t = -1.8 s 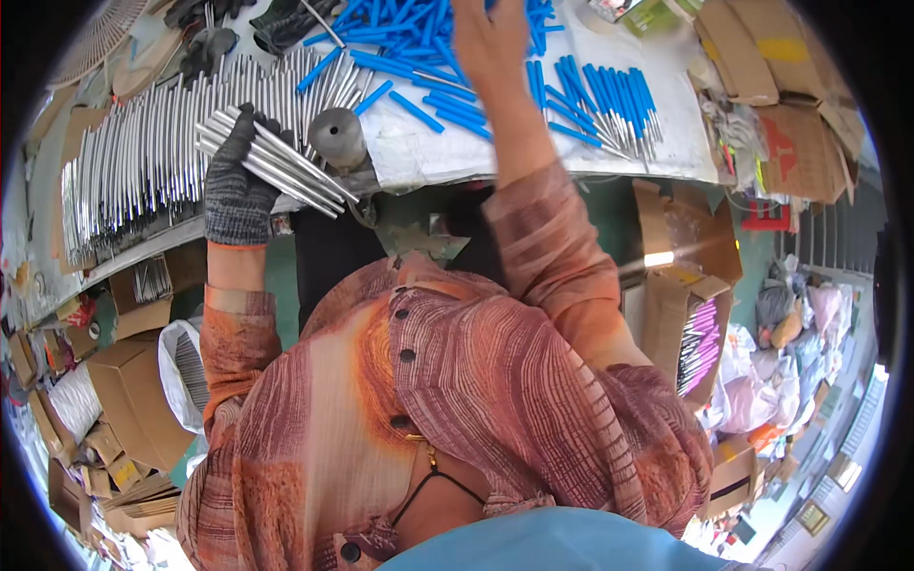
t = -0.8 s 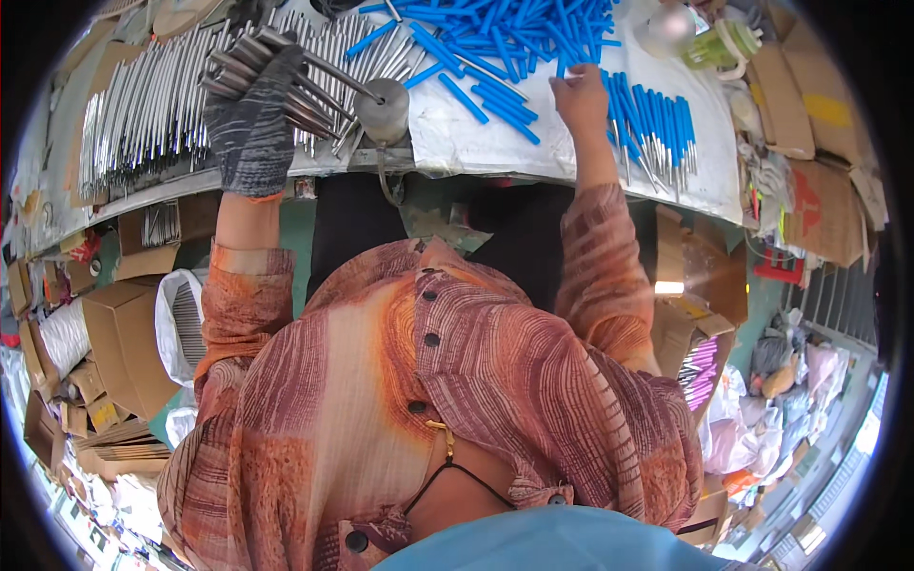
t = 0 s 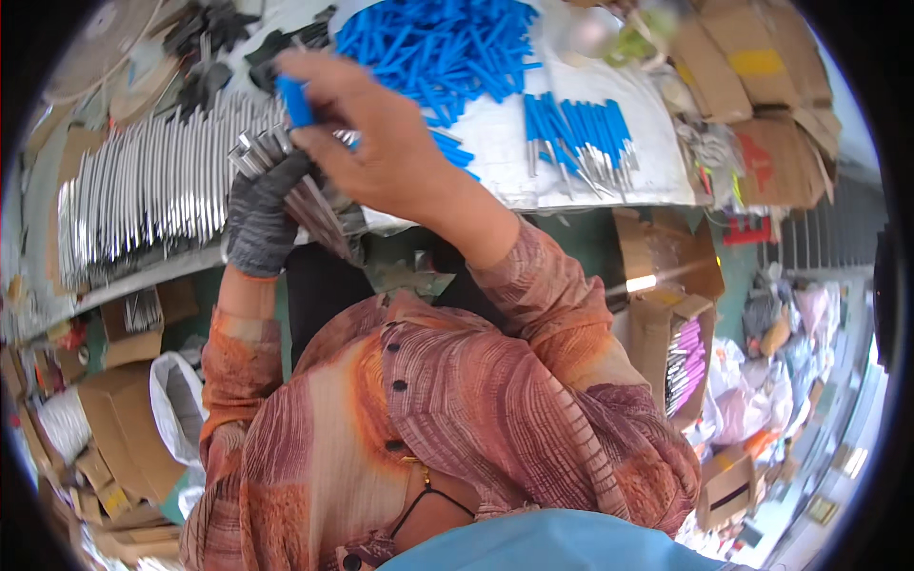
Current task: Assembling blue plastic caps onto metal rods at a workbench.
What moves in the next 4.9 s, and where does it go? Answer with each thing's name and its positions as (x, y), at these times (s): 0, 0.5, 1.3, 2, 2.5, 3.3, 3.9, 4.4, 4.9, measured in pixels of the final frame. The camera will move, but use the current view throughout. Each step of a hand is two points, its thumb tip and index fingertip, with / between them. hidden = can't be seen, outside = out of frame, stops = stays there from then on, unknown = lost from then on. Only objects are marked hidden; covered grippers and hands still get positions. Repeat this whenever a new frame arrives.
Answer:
bundle of metal rods: (297, 193) (285, 205) (245, 191) (287, 160) (296, 196) (262, 197) (242, 176) (284, 162) (289, 197)
blue plastic cap: (454, 168) (454, 168) (453, 171) (393, 107) (255, 169) (502, 152) (507, 166) stops
blue plastic cap: hidden hidden hidden hidden hidden (445, 136) (426, 104) (361, 77) (302, 132)
metal rod: (304, 180) (321, 196) (548, 178) hidden hidden hidden hidden hidden hidden
metal rod: hidden hidden (267, 158) (328, 119) hidden hidden hidden (540, 178) (540, 178)
metal rod: hidden hidden hidden hidden hidden (283, 177) (276, 149) (324, 134) (310, 175)
left hand: (301, 159)/(304, 142) (265, 148)/(280, 138) (221, 144)/(220, 138) (325, 155)/(318, 144) (304, 152)/(313, 144) (240, 149)/(243, 142) (250, 139)/(243, 129) (326, 163)/(318, 146) (289, 155)/(299, 141)
right hand: (308, 127)/(306, 70) (295, 131)/(296, 150) (457, 158)/(464, 146) (448, 84)/(468, 61) (312, 113)/(301, 66) (509, 111)/(529, 98) (432, 112)/(433, 100) (357, 81)/(417, 7) (301, 70)/(292, 106)

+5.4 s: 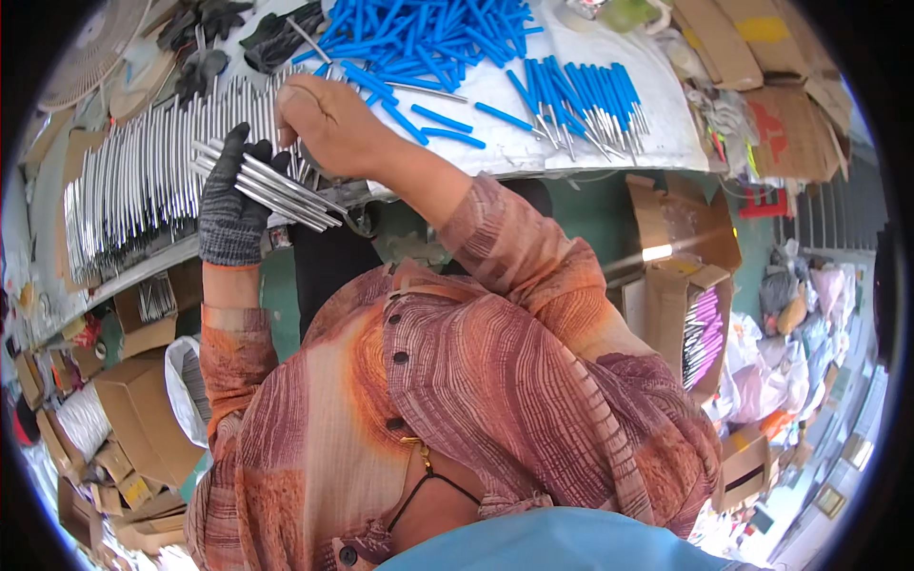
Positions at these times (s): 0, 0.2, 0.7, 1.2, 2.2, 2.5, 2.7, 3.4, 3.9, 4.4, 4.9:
bundle of metal rods: (269, 186) (265, 184) (269, 184) (301, 107) (226, 156) (236, 135) (275, 128) (296, 172) (271, 181) (262, 180) (263, 191)
blue plastic cap: (432, 74) (464, 74) (511, 78) hidden hidden hidden hidden hidden hidden hidden hidden
blue plastic cap: (441, 118) (441, 118) (441, 118) (441, 118) (428, 84) (390, 61) (381, 42) (297, 120) hidden hidden hidden
metal rod: (431, 93) (431, 93) (431, 93) (405, 86) hidden hidden hidden hidden hidden hidden hidden
metal rod: hidden hidden hidden hidden (243, 127) (283, 124) (303, 98) hidden hidden hidden hidden
left hand: (236, 137)/(245, 134) (231, 136)/(242, 126) (227, 143)/(237, 135) (330, 106)/(323, 88) (212, 122)/(209, 116) (272, 112)/(255, 105) (310, 121)/(299, 106) (279, 124)/(292, 108) (236, 136)/(244, 127) (223, 137)/(232, 124) (222, 145)/(234, 129)
right hand: (286, 95)/(288, 124) (275, 106)/(277, 120) (482, 94)/(488, 79) (419, 66)/(429, 49) (425, 93)/(437, 47) (392, 52)/(413, 19) (388, 33)/outside (272, 81)/(273, 104) outside (580, 124)/(578, 117) (588, 131)/(586, 117)

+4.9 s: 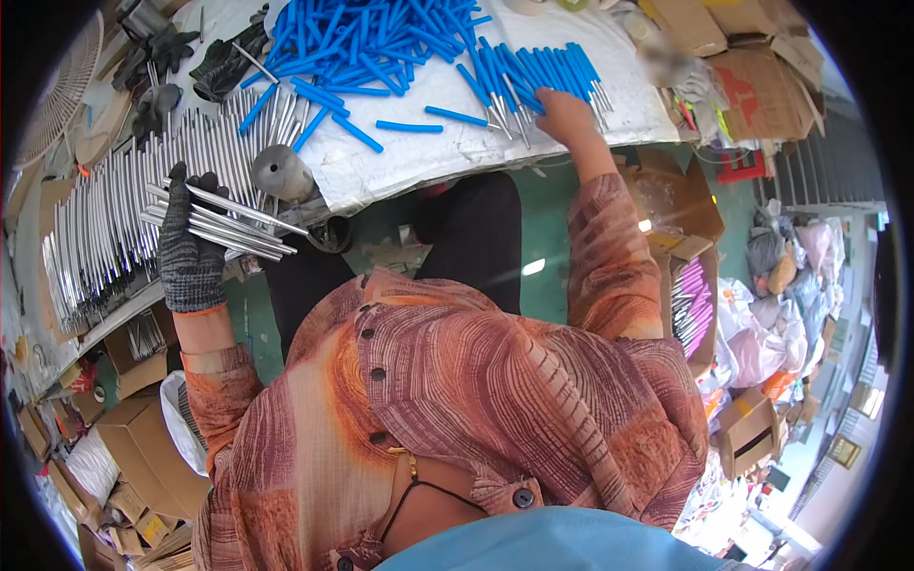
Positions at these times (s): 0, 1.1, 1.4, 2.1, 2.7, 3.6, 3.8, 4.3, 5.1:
bundle of metal rods: (221, 226) (197, 218) (181, 207) (223, 166) (212, 207) (187, 194) (213, 177) (227, 170) (200, 211)
blue plastic cap: (408, 127) (408, 127) (396, 119) (200, 138) (205, 180) hidden hidden hidden hidden
blue plastic cap: (357, 133) (357, 133) (357, 133) (357, 133) (353, 131) (347, 129) (329, 95) (174, 132) (443, 9)
metal rod: (243, 210) (218, 177) (209, 169) (247, 130) (250, 175) hidden hidden hidden hidden
metal rod: hidden hidden hidden hidden hidden (217, 162) (259, 162) hidden hidden
left hand: (175, 187)/(185, 169) (162, 184)/(158, 171) (176, 176)/(167, 162) (257, 151)/(254, 135) (180, 171)/(193, 153) (200, 158)/(180, 138) (248, 154)/(237, 131) (260, 160)/(255, 140) (147, 182)/(176, 162)
right hand: (546, 115)/(543, 101) (419, 116)/(416, 105) (418, 122)/(417, 110) (288, 73)/(307, 34) (212, 132)/(222, 161) (369, 138)/(362, 113) (342, 95)/(338, 90) (218, 117)/(205, 42) (417, 12)/outside

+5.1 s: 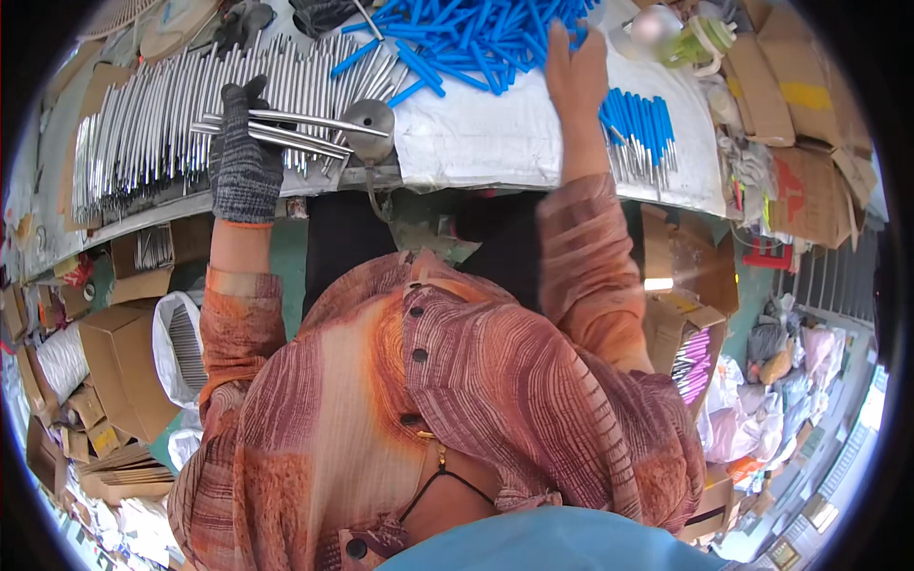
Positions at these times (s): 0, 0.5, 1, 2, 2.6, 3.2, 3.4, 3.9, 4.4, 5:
bundle of metal rods: (274, 137) (263, 108) (318, 108) (318, 153) (294, 150) (271, 131) (271, 110) (332, 112) (312, 129) (268, 136)
blue plastic cap: hidden (497, 80) (466, 63) hidden (582, 84) hidden hidden hidden hidden hidden
blue plastic cap: hidden hidden hidden hidden hidden (456, 76) (455, 66) (461, 23) (352, 83) (606, 30)
metal rod: (307, 120) (320, 102) (368, 76) hidden hidden hidden hidden hidden hidden hidden
metal rod: hidden hidden hidden hidden hidden (293, 117) (313, 100) (370, 76) (358, 114) hidden
left hand: (228, 88)/(264, 79) (286, 74)/(289, 62) (361, 98)/(366, 79) (282, 91)/(314, 102) (252, 96)/(290, 94) (232, 78)/(266, 70) (272, 66)/(289, 54) (366, 102)/(367, 82) (350, 107)/(358, 90) (225, 87)/(265, 82)
right hand: (551, 26)/(582, 25) (504, 91)/(506, 77) (518, 68)/(538, 38) (345, 66)/(342, 92) (576, 89)/(603, 90) (520, 94)/(526, 86) (472, 79)/(465, 60) (451, 26)/outside (346, 35)/(334, 39) (583, 17)/(594, 26)

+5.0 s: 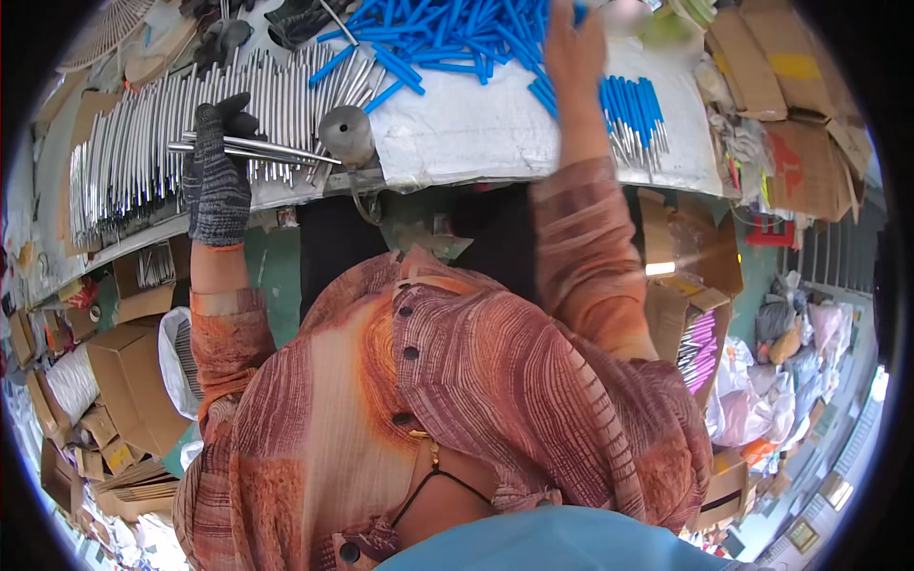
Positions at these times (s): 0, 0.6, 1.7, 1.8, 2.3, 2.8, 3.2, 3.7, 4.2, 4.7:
bundle of metal rods: (250, 151) (267, 123) hidden hidden (264, 155) (266, 140) (258, 140) (321, 118) (342, 97) hidden
blue plastic cap: (398, 71) (408, 67) (269, 90) (297, 83) hidden hidden hidden hidden hidden hidden
blue plastic cap: (383, 97) (383, 97) (383, 97) (383, 97) (383, 97) (383, 97) (383, 97) (379, 94) (378, 28) hidden
metal rod: (269, 147) (308, 117) (337, 110) (329, 115) hidden hidden hidden hidden hidden hidden
left hand: (204, 108)/(243, 99) (269, 75)/(288, 66) (332, 121)/(337, 99) (316, 114)/(323, 93) (253, 102)/(278, 93) (232, 92)/(273, 97) (220, 97)/(261, 96) (322, 71)/(329, 70) (341, 116)/(343, 97) (316, 114)/(304, 96)
right hand: (553, 3)/(567, 12) (434, 81)/(431, 74) (294, 20)/(292, 44) (304, 24)/(304, 56) (314, 72)/(311, 108) (388, 4)/(406, 3) (573, 116)/(598, 93) (396, 100)/(396, 94) (390, 26)/outside (303, 69)/(305, 101)

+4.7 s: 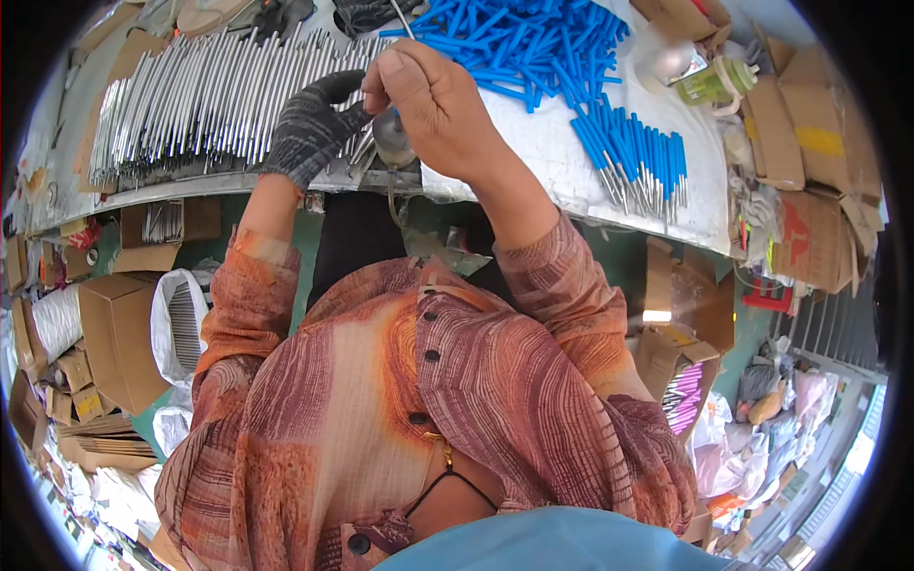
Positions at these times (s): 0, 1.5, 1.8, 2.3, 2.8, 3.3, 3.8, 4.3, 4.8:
bundle of metal rods: hidden (387, 70) (391, 70) (340, 78) (234, 139) (520, 130) (391, 154) (353, 106) (346, 120)
blue plastic cap: hidden (528, 121) (528, 121) (528, 121) (528, 121) (529, 126) (530, 131) (492, 58) (382, 71)
metal rod: (439, 95) (439, 95) (445, 109) (458, 75) (404, 94) (404, 94) (404, 94) (404, 94) hidden
left hand: (369, 107)/(360, 87) (400, 106)/(375, 59) (395, 94)/(374, 63) (369, 72)/(354, 56) (253, 111)/(239, 46) (526, 143)/(530, 122) (446, 186)/(443, 137) (400, 106)/(401, 95) (365, 100)/(380, 95)
right hand: (386, 61)/(376, 92) (433, 95)/(450, 82) (439, 116)/(451, 101) (422, 107)/(430, 88) (398, 136)/(410, 115) (545, 138)/(540, 129) (530, 134)/(539, 118) (497, 52)/(550, 28) (388, 68)/(383, 59)

